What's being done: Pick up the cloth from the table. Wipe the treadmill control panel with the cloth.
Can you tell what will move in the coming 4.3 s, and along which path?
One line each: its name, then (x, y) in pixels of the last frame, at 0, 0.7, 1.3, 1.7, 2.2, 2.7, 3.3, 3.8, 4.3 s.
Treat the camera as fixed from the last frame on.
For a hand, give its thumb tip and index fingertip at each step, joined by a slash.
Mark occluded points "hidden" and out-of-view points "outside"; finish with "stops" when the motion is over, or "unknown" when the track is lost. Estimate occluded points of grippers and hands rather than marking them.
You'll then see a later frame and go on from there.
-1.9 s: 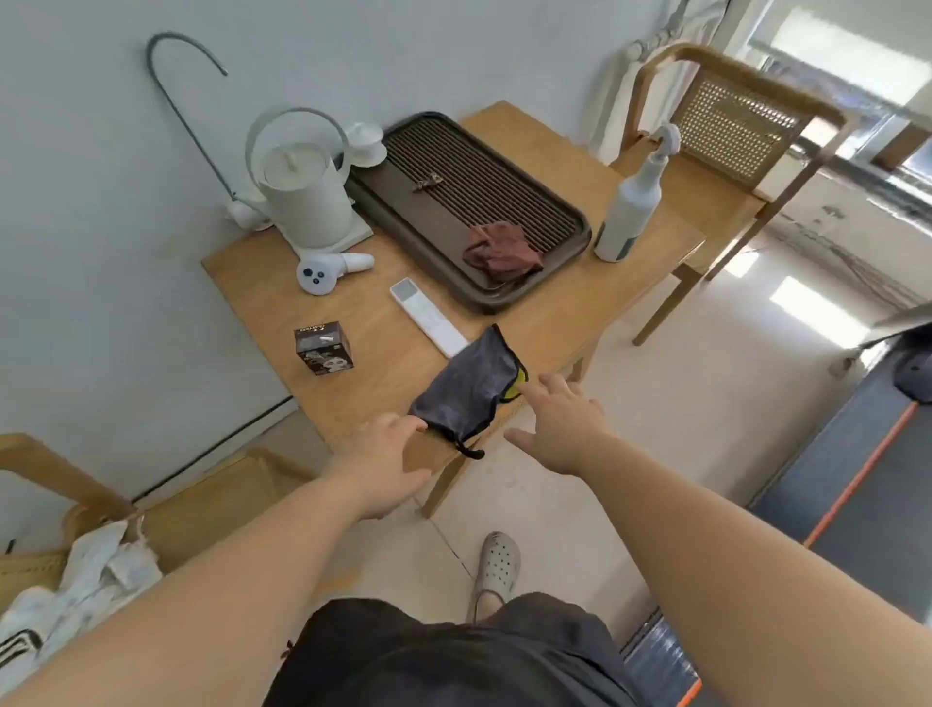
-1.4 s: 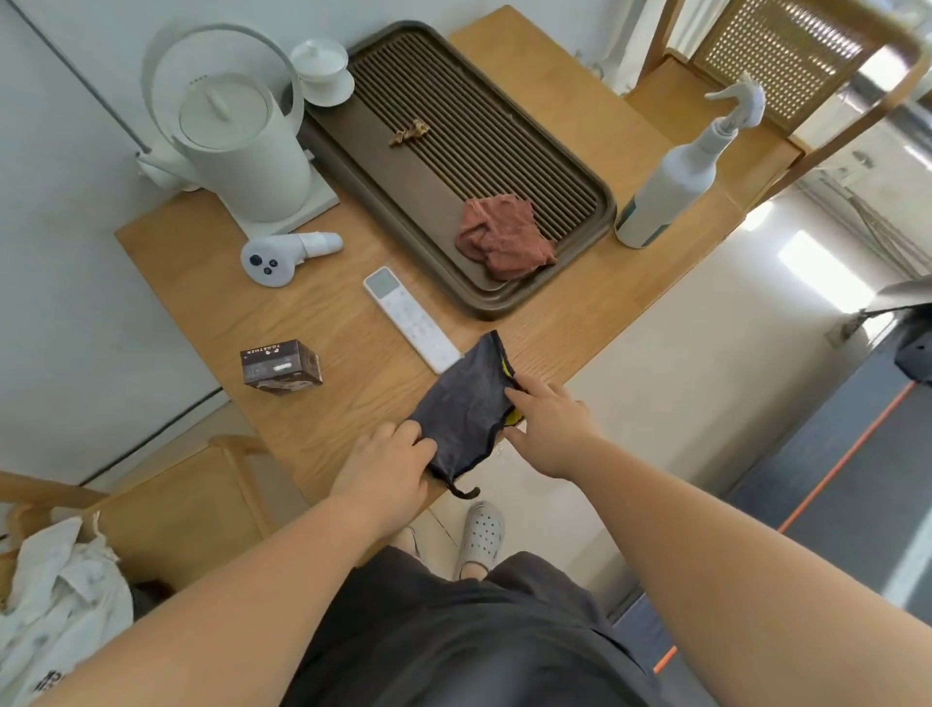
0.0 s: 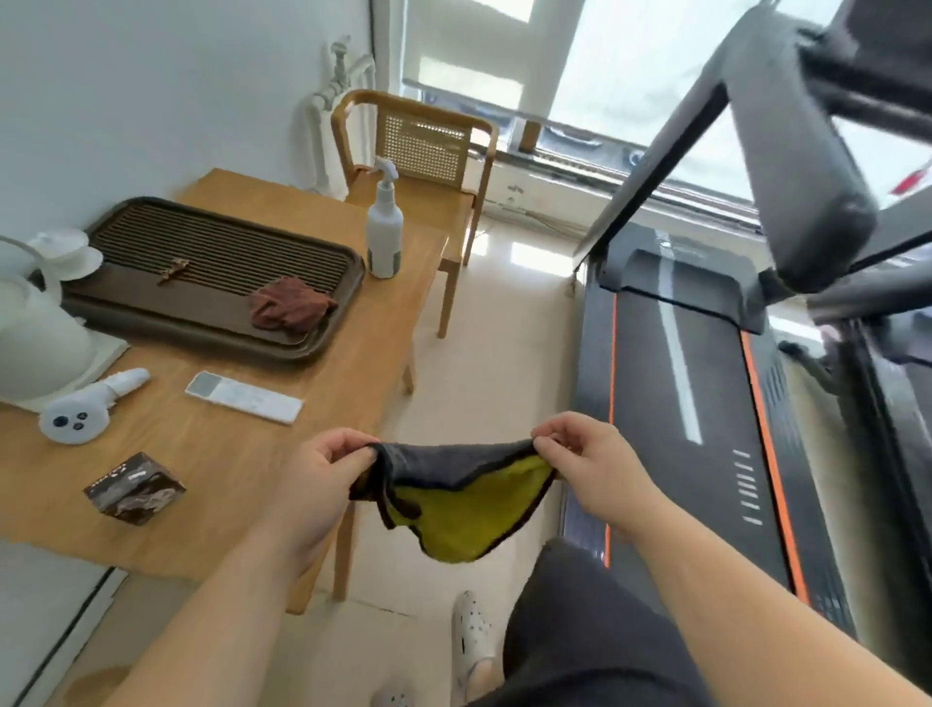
yellow and gray cloth: (459, 493) (807, 526) outside outside outside outside outside outside outside
left hand: (370, 448)/(390, 449) (742, 487)/(748, 488) outside outside outside outside outside outside/(912, 79) outside/(913, 83)
right hand: (530, 445)/(526, 440) (844, 470)/(841, 485) outside outside outside outside outside outside outside

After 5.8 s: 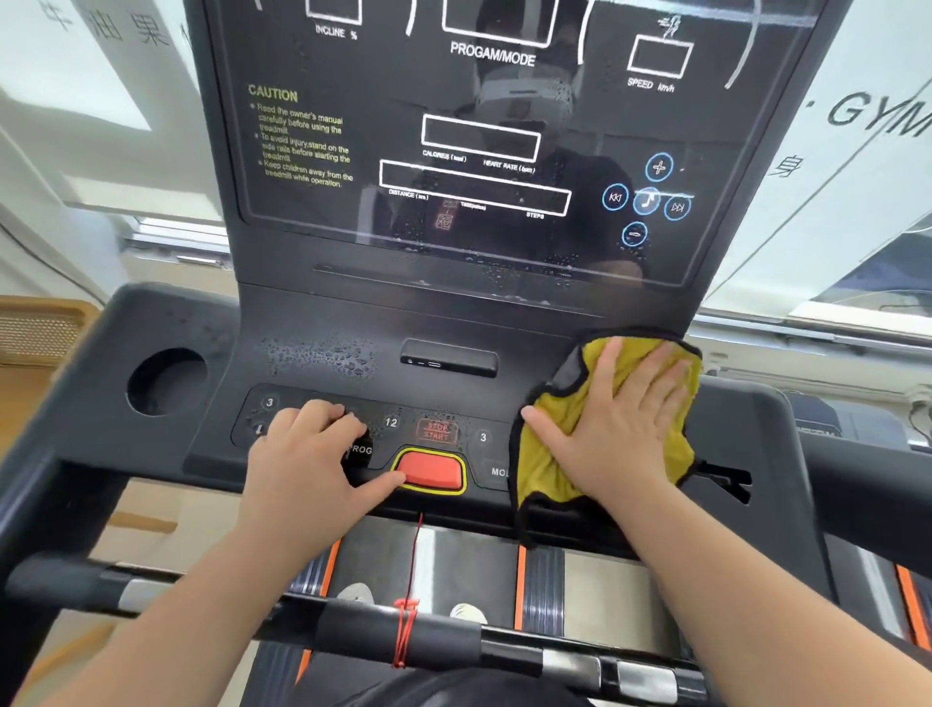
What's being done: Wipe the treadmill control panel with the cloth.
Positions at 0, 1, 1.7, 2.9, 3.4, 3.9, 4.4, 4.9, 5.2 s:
yellow and gray cloth: (604, 430) (567, 460) (570, 458) (518, 433) (530, 449) (451, 458) (377, 443) (372, 435) (297, 398)
left hand: (400, 473)/(357, 438) (400, 476)/(358, 437) (400, 474)/(359, 435) (254, 436)/(239, 375) (270, 464)/(238, 405) (268, 469)/(227, 413) (225, 468)/(215, 402) (176, 415)/(168, 354) (150, 387)/(159, 350)
right hand: (529, 405)/(617, 346) (492, 493)/(509, 411) (503, 506)/(499, 431) (423, 400)/(537, 363) (440, 400)/(562, 378) (358, 456)/(450, 391) (265, 437)/(379, 366) (282, 430)/(380, 369) (216, 377)/(302, 304)

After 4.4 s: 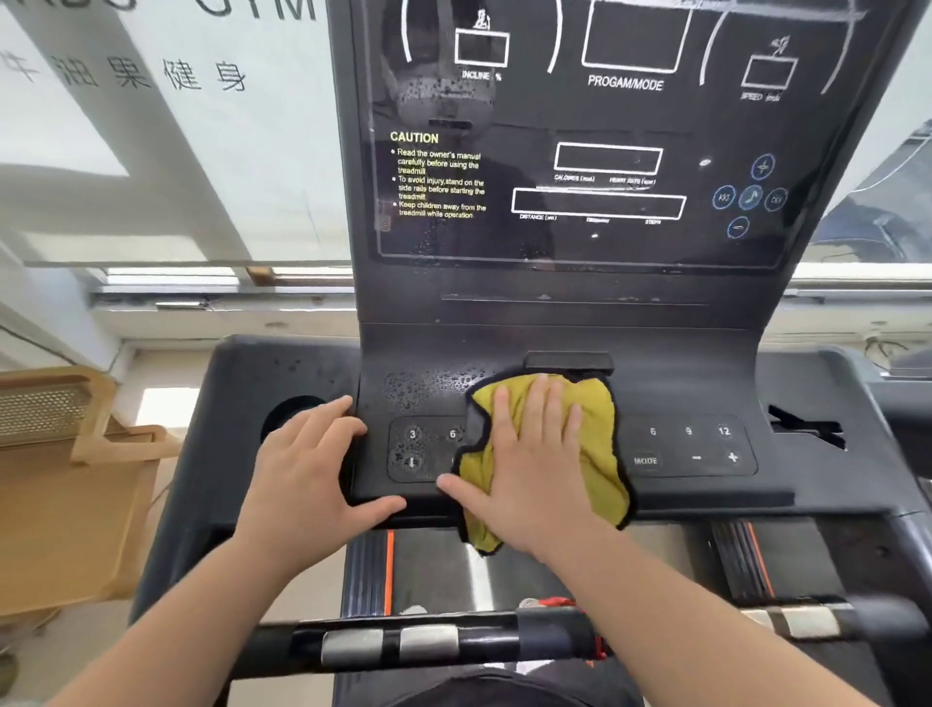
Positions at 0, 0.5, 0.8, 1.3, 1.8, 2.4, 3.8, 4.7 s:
yellow and gray cloth: (539, 455) (525, 449) (446, 426) (492, 439) (434, 434) (411, 428) (409, 447) (488, 438)
left hand: (399, 506)/(359, 444) (328, 464)/(288, 405) (299, 441)/(279, 403) (298, 437)/(282, 406) (292, 435)/(283, 406) (269, 421)/(272, 397) (272, 428)/(279, 401) (277, 427)/(277, 401)
right hand: (442, 468)/(505, 383) (442, 459)/(504, 385) (361, 420)/(424, 335) (424, 445)/(452, 373) (364, 482)/(368, 401) (343, 481)/(332, 394) (340, 500)/(341, 425) (409, 429)/(447, 355)

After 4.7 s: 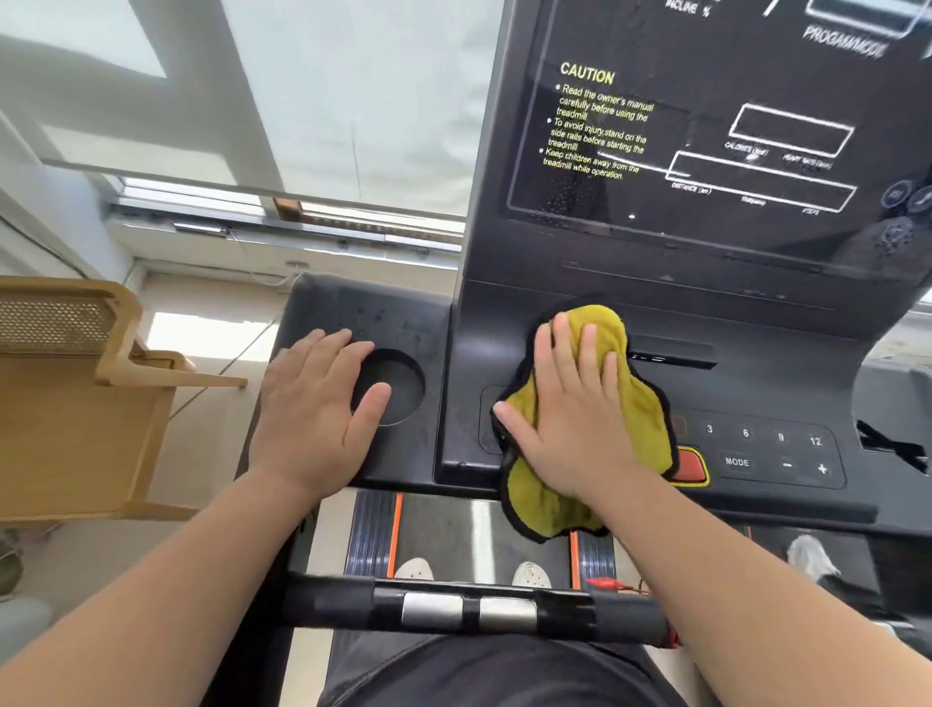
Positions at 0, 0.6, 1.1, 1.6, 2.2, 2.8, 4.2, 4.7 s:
yellow and gray cloth: (585, 420) (583, 424) (560, 429) (489, 417) (521, 426) (564, 407) (657, 27) (599, 187)
left hand: (373, 381)/(362, 351) (372, 380)/(365, 350) (375, 383)/(364, 353) (364, 378)/(360, 353) (365, 378)/(361, 351) (383, 387)/(375, 350) (479, 165)/(492, 136) (448, 90)/(481, 93)
right hand: (502, 400)/(545, 327) (492, 439)/(541, 351) (481, 473)/(497, 382) (397, 446)/(413, 374) (423, 454)/(464, 364) (480, 400)/(498, 321) (541, 72)/outside (515, 223)/(510, 102)

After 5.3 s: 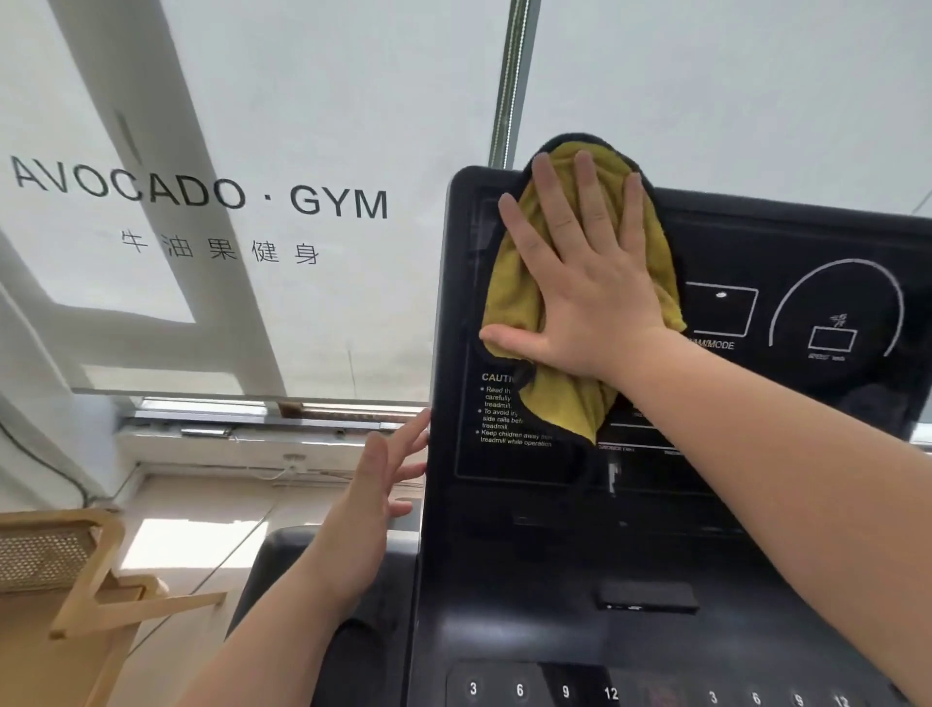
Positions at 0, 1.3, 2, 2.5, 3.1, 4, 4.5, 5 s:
yellow and gray cloth: (578, 284) (523, 338) (583, 279) (686, 305) (583, 306) (585, 352) (675, 450) (722, 350)
left hand: (372, 432)/(438, 406) (366, 430)/(430, 406) (439, 354)/(443, 307) (437, 334)/(437, 301) (500, 397)/(453, 333) (538, 443)/(463, 353) (640, 518)/(564, 454) (642, 550)/(561, 472)
right hand: (485, 322)/(511, 192) (439, 368)/(452, 258) (495, 247)/(570, 148) (603, 276)/(671, 184) (500, 303)/(542, 205) (493, 364)/(536, 257) (606, 500)/(586, 408) (635, 390)/(654, 271)

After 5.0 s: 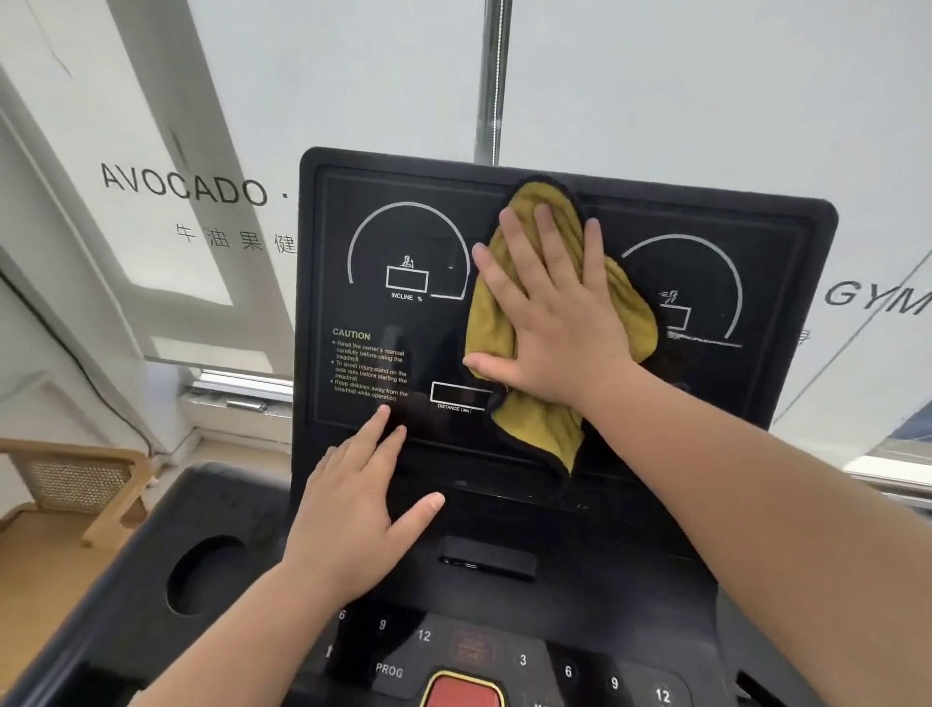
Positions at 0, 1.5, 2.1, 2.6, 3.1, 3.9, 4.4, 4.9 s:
yellow and gray cloth: (553, 321) (566, 568) (465, 540) (506, 553) (481, 556) (621, 368) (712, 377) (646, 446)
left hand: (436, 494)/(405, 426) (413, 588)/(395, 512) (375, 569)/(370, 544) (367, 570)/(361, 547) (379, 560)/(391, 509) (475, 464)/(468, 405) (494, 466)/(496, 402) (505, 456)/(499, 388)
right hand: (469, 353)/(485, 242) (541, 567)/(543, 494) (446, 551)/(446, 479) (461, 553)/(479, 484) (459, 569)/(500, 493) (533, 367)/(601, 268) (611, 373)/(741, 272) (567, 461)/(577, 369)

